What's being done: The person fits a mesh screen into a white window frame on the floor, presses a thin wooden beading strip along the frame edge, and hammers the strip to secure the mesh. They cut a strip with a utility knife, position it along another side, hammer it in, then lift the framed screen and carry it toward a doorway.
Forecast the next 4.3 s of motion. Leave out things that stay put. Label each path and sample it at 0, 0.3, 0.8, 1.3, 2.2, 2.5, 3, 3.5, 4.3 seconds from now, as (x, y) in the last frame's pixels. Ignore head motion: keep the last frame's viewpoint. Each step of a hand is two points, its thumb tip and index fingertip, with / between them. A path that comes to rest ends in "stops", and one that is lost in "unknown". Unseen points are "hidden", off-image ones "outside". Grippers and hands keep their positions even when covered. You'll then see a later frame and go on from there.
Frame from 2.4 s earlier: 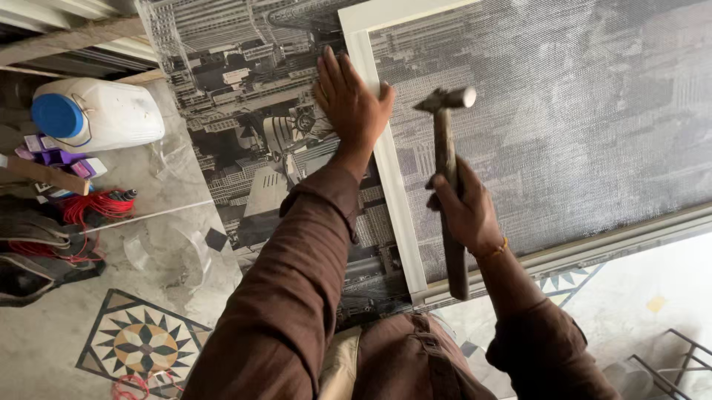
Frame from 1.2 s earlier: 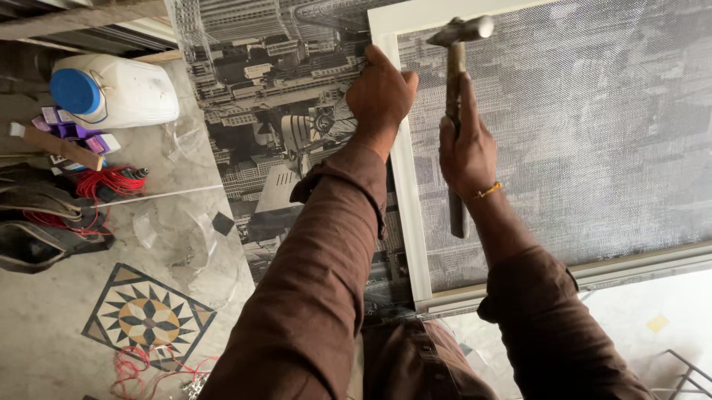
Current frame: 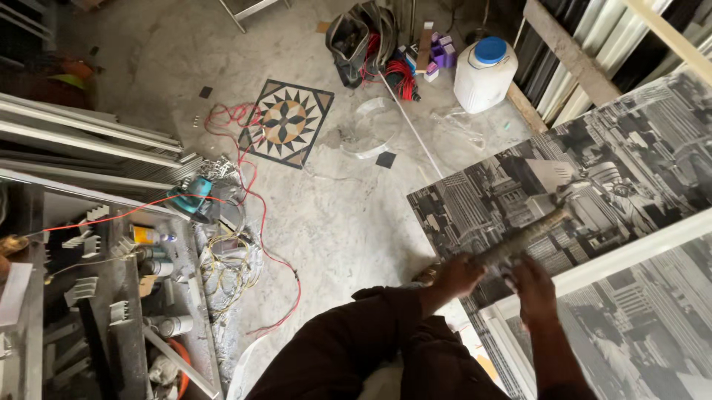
white window frame with mesh screen: (634, 328) (634, 328) (655, 350) (644, 341) outside outside outside outside outside
left hand: (491, 265)/(484, 252) (475, 262)/(470, 243) (540, 326)/(533, 296) (528, 347)/(512, 322) (506, 320)/(504, 291) (528, 395)/(559, 394) outside outside unknown
right hand: (520, 263)/(522, 254) (508, 366)/(512, 359) outside outside outside outside outside outside outside

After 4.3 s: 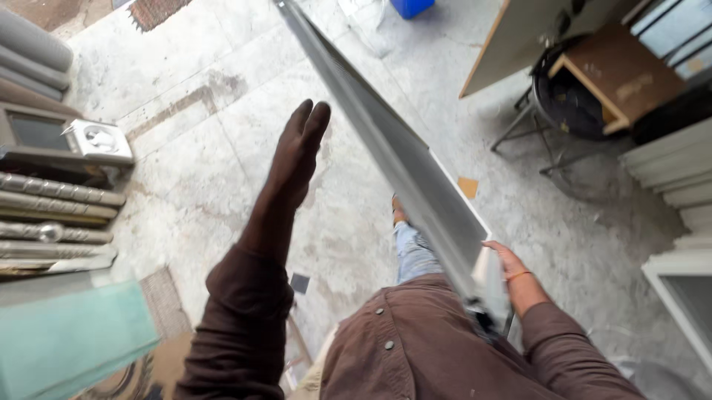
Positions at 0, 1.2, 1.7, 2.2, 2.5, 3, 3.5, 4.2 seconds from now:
white window frame with mesh screen: (412, 178) outside outside outside outside outside outside outside
left hand: (325, 109)/(309, 99) outside outside outside outside outside outside outside
right hand: (482, 236)/(479, 248) outside outside outside outside outside outside outside

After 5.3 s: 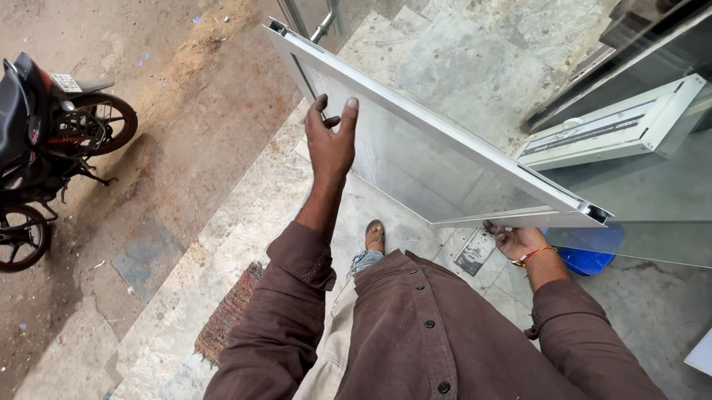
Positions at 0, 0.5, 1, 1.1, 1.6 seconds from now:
white window frame with mesh screen: (428, 161) (431, 137) (424, 140) (427, 141) (416, 132)
left hand: (352, 104)/(321, 96) (310, 27)/(324, 29) (312, 21)/(318, 22) (313, 29)/(307, 29) (412, 209)/(402, 200)
right hand: (505, 212)/(493, 214) (535, 213)/(522, 208) (531, 216)/(528, 212) (531, 224)/(534, 219) (500, 360)/(499, 350)

